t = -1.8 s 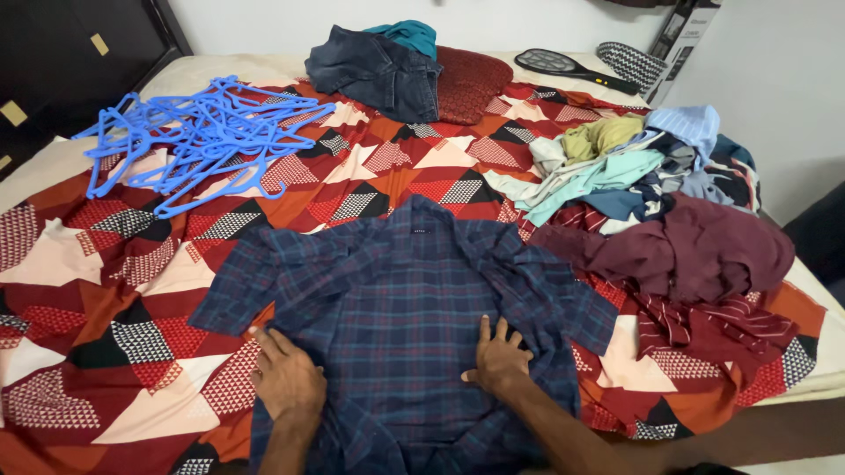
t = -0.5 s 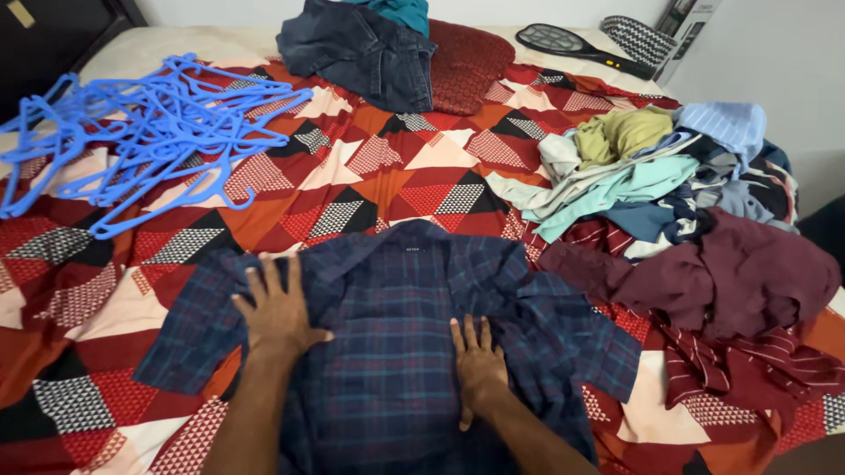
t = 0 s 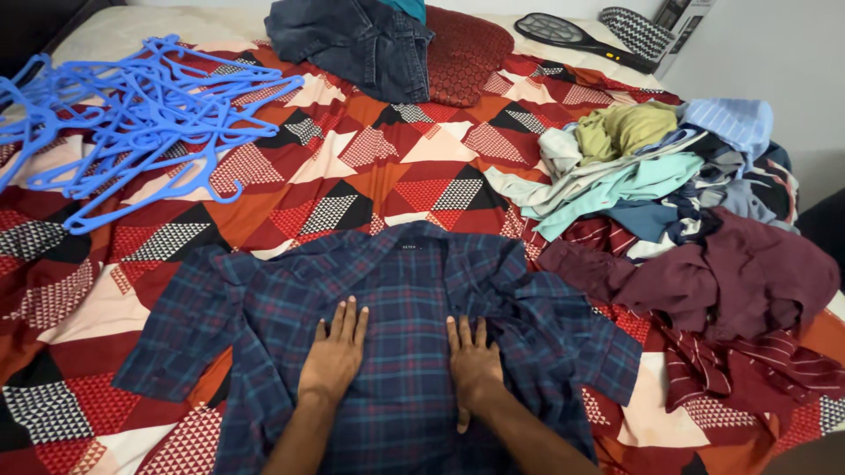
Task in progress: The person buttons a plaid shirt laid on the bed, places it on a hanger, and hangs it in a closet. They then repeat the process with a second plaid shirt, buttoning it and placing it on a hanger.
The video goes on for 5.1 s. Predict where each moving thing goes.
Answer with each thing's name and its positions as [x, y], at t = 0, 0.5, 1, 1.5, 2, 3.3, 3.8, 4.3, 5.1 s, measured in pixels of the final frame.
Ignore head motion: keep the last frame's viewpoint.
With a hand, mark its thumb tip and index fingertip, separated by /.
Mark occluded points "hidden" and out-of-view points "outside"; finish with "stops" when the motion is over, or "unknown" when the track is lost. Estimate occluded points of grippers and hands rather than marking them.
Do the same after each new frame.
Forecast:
navy plaid shirt: [396, 350] [395, 345] [403, 346] [407, 351] [403, 340] [409, 338] stops
blue plastic hanger: [169, 177] [169, 177] [169, 177] [169, 177] [169, 177] [169, 177] [169, 219] [124, 274] [211, 339]
blue plastic hanger: [207, 120] [207, 120] [207, 120] [207, 120] [207, 120] [207, 120] [212, 148] [200, 165] [200, 165]
left hand: [351, 342]/[363, 306] [355, 284]/[336, 237] [336, 238]/[330, 239] [355, 263]/[349, 250] [341, 250]/[340, 247] [274, 261]/[254, 200] [263, 266]/[254, 252] [251, 263]/[206, 218] [340, 364]/[307, 308]
right hand: [465, 431]/[452, 318] [468, 426]/[452, 316] [466, 358]/[459, 317] [474, 380]/[463, 319] [408, 273]/[414, 227] [383, 307]/[384, 275] [381, 317]/[378, 285] [403, 362]/[391, 336] [416, 432]/[407, 388]

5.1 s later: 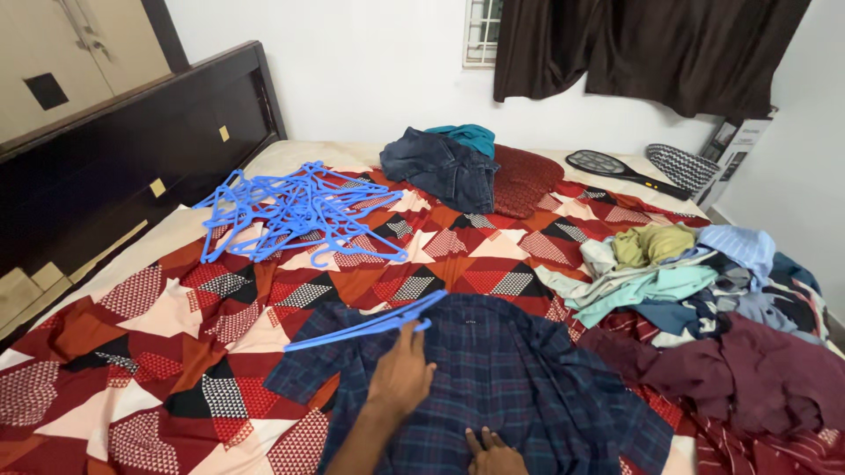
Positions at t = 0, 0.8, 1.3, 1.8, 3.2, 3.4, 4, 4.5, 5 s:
navy plaid shirt: [465, 393] [465, 393] [465, 393] [465, 393] [465, 393] [465, 393] [464, 411] [462, 408] [453, 407]
blue plastic hanger: [376, 325] [466, 380] [444, 403] [445, 418] [463, 370] [459, 369] [441, 358] [446, 355] [484, 331]
left hand: [434, 365]/[418, 326] [440, 356]/[406, 377] [406, 348]/[383, 381] [404, 377]/[376, 372] [413, 421]/[406, 424] [411, 418]/[406, 419] [399, 401]/[400, 378] [399, 393]/[402, 370] [446, 359]/[448, 340]
right hand: [471, 464]/[466, 426] [553, 413]/[529, 423] [473, 420]/[471, 409] [473, 423]/[462, 424] [517, 356]/[486, 378] [508, 360]/[481, 382] [494, 348]/[508, 361] [545, 329]/[550, 307] [525, 331]/[531, 300]

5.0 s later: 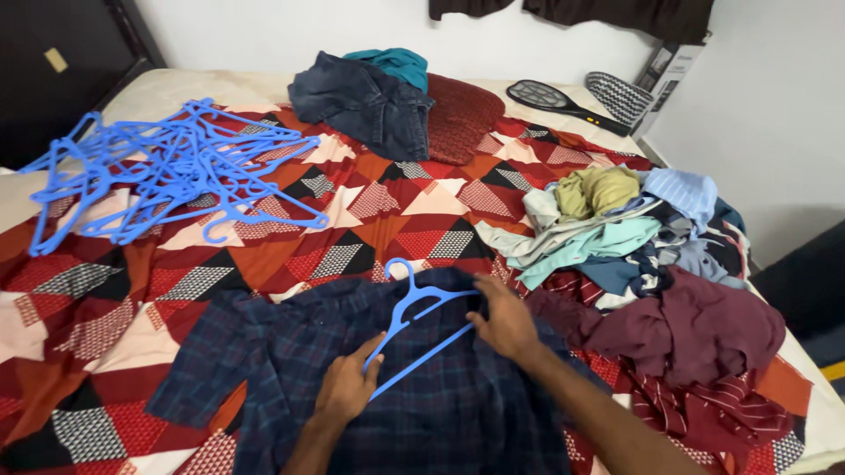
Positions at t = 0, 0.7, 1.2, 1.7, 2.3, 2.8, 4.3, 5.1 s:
navy plaid shirt: [396, 380] [388, 376] [396, 384] [397, 376] [405, 375] [414, 375] [418, 378] [421, 384]
blue plastic hanger: [422, 321] [413, 317] [417, 325] [418, 299] [426, 284] stops
left hand: [379, 357]/[380, 332] [380, 337]/[384, 317] [355, 334]/[334, 308] [352, 306]/[347, 302] [410, 376]/[396, 342] [401, 354]/[399, 340] [422, 331]/[413, 335] [426, 338]/[421, 337]
right hand: [470, 316]/[476, 280] [428, 352]/[426, 314] [426, 361]/[423, 351] [425, 329]/[421, 323] [433, 319]/[423, 297] [444, 333]/[460, 312] [437, 334]/[448, 333] [435, 340]/[435, 337]

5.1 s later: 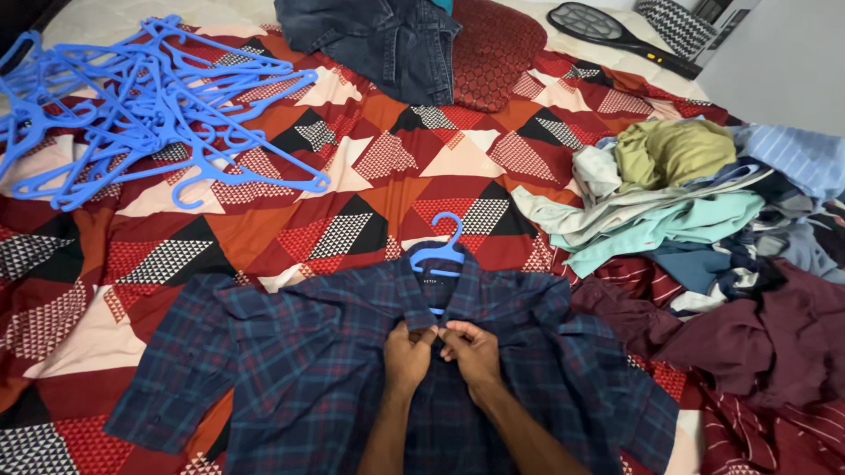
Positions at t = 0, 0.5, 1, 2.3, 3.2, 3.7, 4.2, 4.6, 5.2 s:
navy plaid shirt: [425, 376] [425, 379] [426, 379] [424, 381] [424, 384] [423, 378] [423, 388] [425, 390] [418, 396]
left hand: [432, 328]/[427, 325] [432, 332]/[426, 331] [435, 331]/[428, 330] [429, 334]/[424, 332] [431, 336]/[432, 331] [425, 361]/[423, 348] [425, 361]/[425, 360] [434, 357]/[431, 357] [428, 364]/[424, 362]
right hand: [443, 332]/[444, 327] [448, 333]/[442, 332] [442, 333]/[441, 333] [442, 336]/[437, 336] [447, 335]/[441, 338] [445, 371]/[456, 348] [445, 365]/[457, 356] [447, 349]/[458, 347] [440, 362]/[442, 369]

